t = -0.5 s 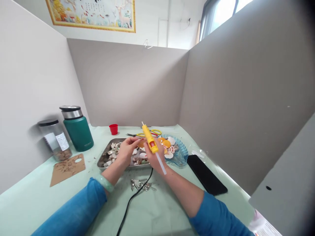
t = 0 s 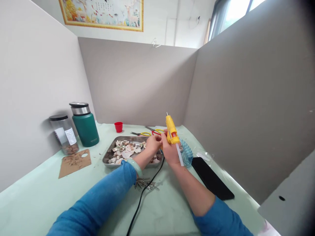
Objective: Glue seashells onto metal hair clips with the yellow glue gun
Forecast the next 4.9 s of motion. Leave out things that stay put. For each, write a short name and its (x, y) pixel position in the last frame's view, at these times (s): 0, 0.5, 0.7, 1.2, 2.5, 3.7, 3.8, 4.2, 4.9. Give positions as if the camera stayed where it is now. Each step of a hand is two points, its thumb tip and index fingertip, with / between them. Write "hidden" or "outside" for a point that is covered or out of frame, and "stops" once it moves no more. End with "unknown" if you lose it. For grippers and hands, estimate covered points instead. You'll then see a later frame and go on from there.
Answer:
yellow hot glue gun: (171, 130) (155, 137) stops
left hand: (166, 141)/(164, 141) (135, 141)/(136, 140) (122, 147)/(124, 144) (123, 152)/(124, 148) (113, 156)/(115, 156) (121, 155)/(122, 154) (120, 161)/(120, 160) (130, 154)/(128, 154) (130, 154)/(131, 153)
right hand: (164, 134)/(165, 131) (151, 143)/(151, 140) stops

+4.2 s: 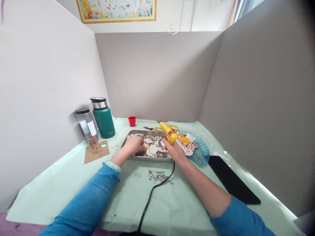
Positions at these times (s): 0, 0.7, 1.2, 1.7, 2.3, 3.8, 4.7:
left hand: (144, 147)/(142, 147) (144, 147)/(144, 146) (143, 154)/(144, 153) (141, 141)/(142, 143) (149, 148)/(148, 146) (157, 141)/(157, 143) (162, 145)/(158, 145)

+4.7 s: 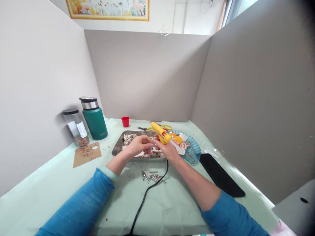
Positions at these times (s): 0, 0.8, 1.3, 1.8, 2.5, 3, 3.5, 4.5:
left hand: (156, 145)/(152, 146) (151, 143)/(152, 143) (143, 142)/(141, 145) (137, 154)/(140, 154) (151, 144)/(148, 142) (150, 136)/(150, 137) (153, 136)/(153, 141) (153, 136)/(153, 138)

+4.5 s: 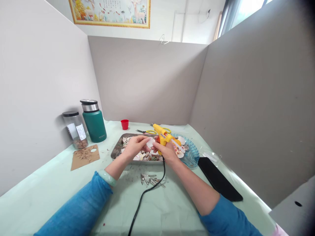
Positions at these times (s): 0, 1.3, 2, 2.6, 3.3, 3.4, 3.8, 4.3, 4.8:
yellow hot glue gun: (162, 134) (165, 133) (165, 133) (157, 136) (155, 138) stops
white scallop shell: (150, 142) (152, 144) (152, 144) (136, 130) stops
left hand: (151, 139)/(152, 141) (154, 142)/(152, 142) (153, 142)/(152, 141) (136, 131)/(137, 128) stops
right hand: (153, 143)/(155, 138) (156, 141)/(158, 136) (156, 140)/(158, 136) (153, 143)/(152, 145) (150, 145)/(150, 147) stops

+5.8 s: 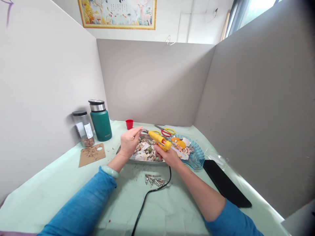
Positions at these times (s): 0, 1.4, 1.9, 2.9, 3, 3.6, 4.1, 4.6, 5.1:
yellow hot glue gun: (159, 140) (159, 140) (159, 139) (158, 140) (158, 140) (158, 140) (157, 141) (158, 140) (167, 136)
white scallop shell: (141, 128) (142, 129) (142, 129) (142, 129) (142, 129) (143, 130) (142, 130) (142, 132) (153, 142)
left hand: (140, 131)/(143, 128) (140, 132)/(143, 128) (140, 132)/(143, 129) (140, 132)/(144, 129) (140, 132)/(144, 129) (139, 133)/(144, 129) (140, 132)/(144, 129) (143, 132)/(144, 130) (155, 141)/(154, 140)
right hand: (155, 146)/(154, 147) (154, 146)/(154, 147) (155, 146)/(154, 147) (154, 146)/(154, 148) (154, 146)/(154, 148) (154, 146)/(154, 148) (154, 147)/(154, 149) (154, 146)/(154, 147) (159, 142)/(161, 138)

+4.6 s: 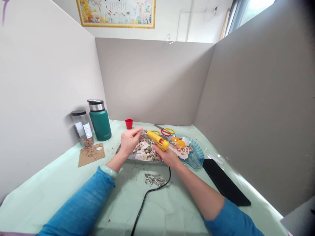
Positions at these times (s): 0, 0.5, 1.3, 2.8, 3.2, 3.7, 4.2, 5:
yellow hot glue gun: (157, 140) (167, 135) stops
white scallop shell: (142, 132) (153, 142) (155, 144) (155, 145) (154, 146) (154, 144) stops
left hand: (142, 131)/(143, 130) (155, 140)/(154, 140) (157, 141)/(156, 142) (155, 141)/(155, 143) (155, 141)/(155, 143) (154, 138)/(153, 143) (155, 142)/(153, 140) (156, 141)/(152, 144)
right hand: (153, 146)/(154, 147) (159, 142)/(160, 137) (161, 141)/(162, 137) (159, 142)/(160, 138) (159, 142)/(160, 138) (161, 139)/(162, 137) (160, 140)/(161, 137) (159, 142)/(159, 138)

